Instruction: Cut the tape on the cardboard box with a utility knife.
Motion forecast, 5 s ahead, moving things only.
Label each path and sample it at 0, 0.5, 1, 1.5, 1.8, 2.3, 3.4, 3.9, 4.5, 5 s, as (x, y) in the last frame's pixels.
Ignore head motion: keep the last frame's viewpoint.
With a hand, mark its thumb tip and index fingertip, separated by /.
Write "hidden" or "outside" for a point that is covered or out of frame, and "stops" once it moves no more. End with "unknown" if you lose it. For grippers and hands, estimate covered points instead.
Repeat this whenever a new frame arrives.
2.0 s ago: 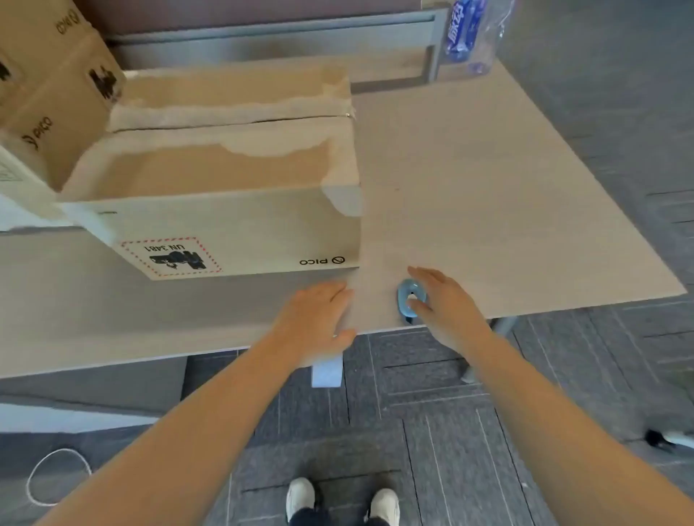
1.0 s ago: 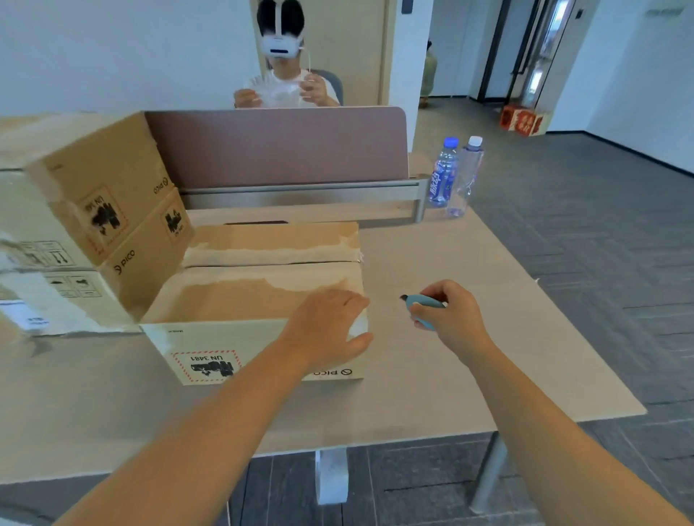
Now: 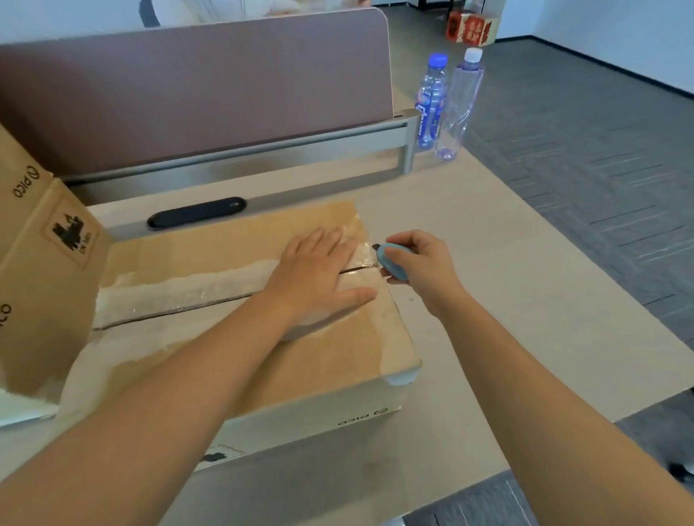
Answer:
small light blue utility knife: (393, 259) (392, 259) (401, 276) (415, 292) (398, 272) (325, 295) (311, 251) (318, 268) (355, 224) (440, 231)
taped brown cardboard box: (249, 331) (249, 331) (249, 331) (249, 331) (254, 336) (265, 328) (269, 295) (267, 290) (275, 277) (308, 260)
left hand: (374, 285)/(357, 228) (381, 287)/(358, 229) (376, 283)/(359, 228) (377, 284)/(360, 229) (334, 311)/(301, 248) (249, 335)/(224, 270) (229, 306)/(184, 264) (268, 293)/(215, 266) (306, 284)/(236, 261) (381, 254)/(346, 209)
right hand: (386, 248)/(385, 241) (384, 248)/(379, 242) (391, 267)/(386, 265) (405, 279)/(400, 278) (391, 270)/(390, 247) (321, 297)/(318, 266) (307, 257)/(305, 231) (312, 271)/(305, 246) (360, 232)/(347, 207) (432, 227)/(432, 214)

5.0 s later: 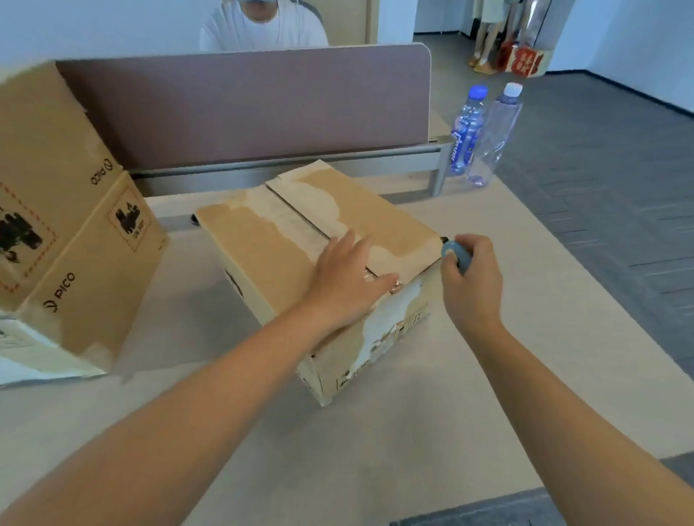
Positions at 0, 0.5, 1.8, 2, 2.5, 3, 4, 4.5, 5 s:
small light blue utility knife: (457, 254) (415, 308) (436, 300) (434, 306) (426, 319) (425, 308) (458, 322) (431, 253) (268, 228)
taped brown cardboard box: (331, 266) (312, 269) (308, 265) (308, 265) (308, 265) (308, 265) (308, 265) (322, 290) (330, 290)
left hand: (397, 268)/(371, 224) (381, 284)/(394, 249) (410, 277)/(410, 243) (410, 276)/(410, 243) (411, 275)/(409, 243) (409, 275)/(409, 243) (411, 276)/(407, 243) (385, 250)/(370, 220) (236, 248)/(227, 210)
right hand: (449, 249)/(450, 237) (418, 298)/(421, 292) (433, 287)/(433, 285) (429, 294)/(429, 289) (426, 307)/(425, 304) (431, 296)/(430, 291) (461, 306)/(460, 299) (422, 239)/(429, 231) (256, 229)/(253, 213)

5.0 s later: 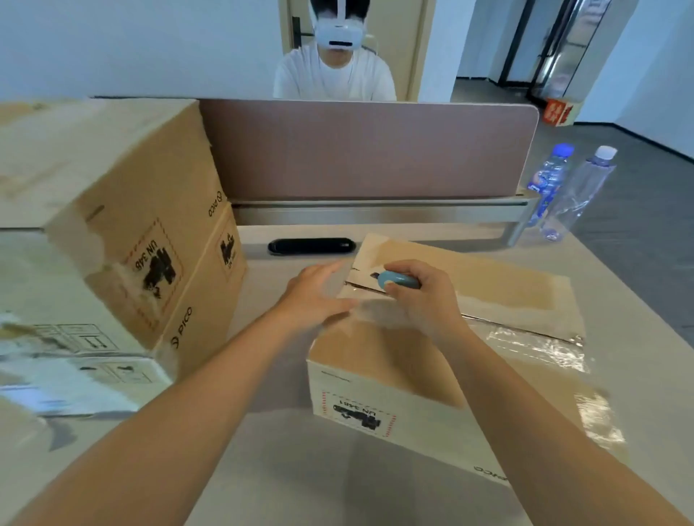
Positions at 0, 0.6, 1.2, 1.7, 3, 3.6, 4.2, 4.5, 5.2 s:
small light blue utility knife: (397, 281) (330, 274) (322, 273) (327, 272) (488, 313) (594, 338) (660, 360) outside (582, 386)
taped brown cardboard box: (455, 352) (444, 347) (447, 347) (447, 347) (447, 347) (447, 347) (447, 347) (447, 347) (443, 359)
left hand: (359, 298)/(343, 255) (360, 311)/(365, 263) (360, 313)/(364, 268) (358, 309)/(362, 263) (456, 341)/(439, 285) (489, 352)/(472, 295) (542, 375)/(505, 302) (543, 375)/(501, 301) (442, 346)/(424, 288)
right hand: (385, 281)/(380, 264) (357, 286)/(352, 263) (360, 277)/(345, 268) (366, 277)/(348, 266) (492, 314)/(476, 303) (573, 333)/(549, 319) (608, 349)/(593, 341) (615, 344)/(619, 338) (546, 352)/(555, 346)

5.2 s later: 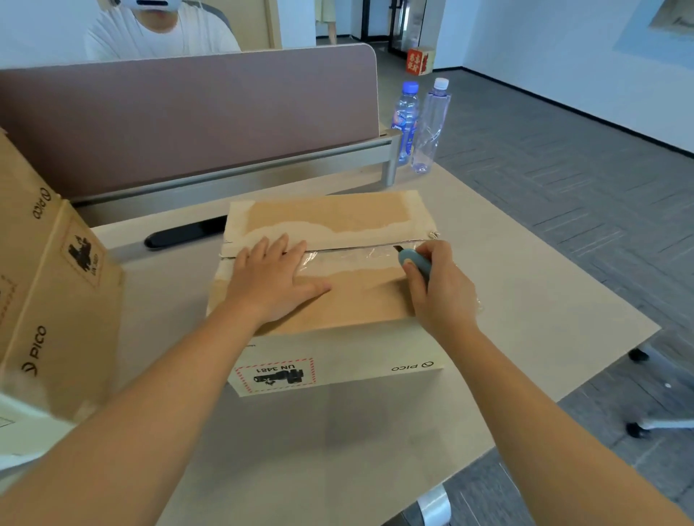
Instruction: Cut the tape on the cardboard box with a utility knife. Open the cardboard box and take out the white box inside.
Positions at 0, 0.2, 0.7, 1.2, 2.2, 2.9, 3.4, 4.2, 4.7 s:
small light blue utility knife: (414, 261) (417, 256) (561, 287) (551, 380) (552, 387) stops
taped brown cardboard box: (334, 291) (330, 287) (346, 292) (346, 292) (346, 292) (343, 283) (344, 294) (386, 352) (363, 328)
left hand: (331, 280)/(306, 234) (331, 275)/(301, 232) (534, 338)/(481, 288) (521, 402)/(501, 350) (477, 297)/(438, 254) (399, 283)/(351, 239) (385, 275)/(340, 183) (355, 405)/(312, 432) (375, 307)/(301, 315)
right hand: (409, 255)/(416, 248) (407, 251)/(413, 240) (528, 272)/(532, 269) (528, 366)/(527, 360) (472, 260)/(465, 249) (430, 238)/(436, 242) (449, 228)/(450, 205) (466, 411)/(465, 428) (429, 305)/(415, 284)

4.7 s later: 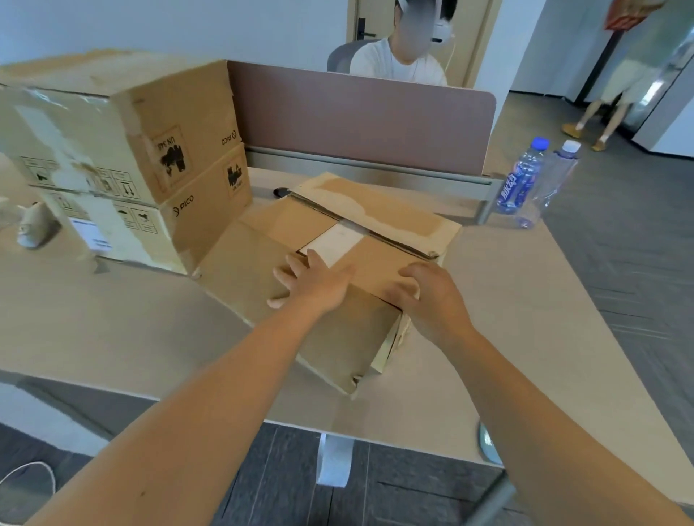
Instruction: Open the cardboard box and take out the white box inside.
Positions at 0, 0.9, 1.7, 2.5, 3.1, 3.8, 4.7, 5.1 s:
taped brown cardboard box: (342, 277) (337, 246) (349, 231) (352, 235) (352, 232) (342, 228) (349, 249) (350, 249)
left hand: (352, 261)/(308, 246) (316, 225)/(311, 201) (323, 260)/(334, 221) (337, 235)/(316, 212) (347, 241)/(335, 195) (336, 195)/(317, 186) (331, 207)/(323, 192) (339, 203)/(333, 188)
right hand: (392, 281)/(396, 266) (374, 226)/(370, 219) (414, 214)/(428, 187) (375, 241)/(413, 218) (346, 231)/(375, 199) (370, 190)/(384, 211) (369, 210)/(375, 206) (362, 205)/(379, 191)

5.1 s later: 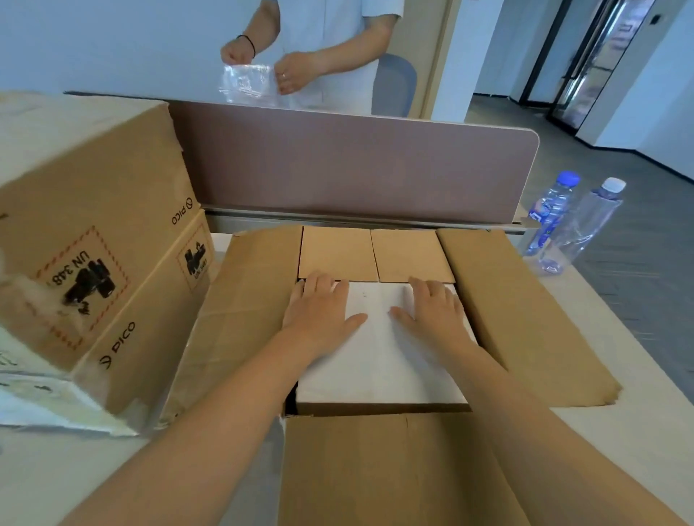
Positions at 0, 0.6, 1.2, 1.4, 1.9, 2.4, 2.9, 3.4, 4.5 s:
taped brown cardboard box: (380, 363) (386, 342) (377, 337) (378, 361) (378, 395) stops
flat white box: (380, 331) (380, 331) (380, 331) (380, 331) (380, 331) (380, 331) (383, 365) (388, 360) (396, 318)
left hand: (362, 306)/(345, 277) (355, 250)/(345, 202) (339, 240)/(322, 204) (341, 254)/(321, 222) (351, 274)/(328, 242) (364, 320)/(316, 282) (362, 324)/(311, 312) (358, 313)/(327, 306) (324, 297)/(311, 246)
right hand: (392, 302)/(408, 275) (397, 247)/(416, 204) (410, 240)/(427, 208) (413, 254)/(431, 228) (402, 281)/(419, 257) (413, 317)/(450, 301) (397, 328)/(455, 314) (433, 317)/(447, 317) (447, 310)/(453, 285)

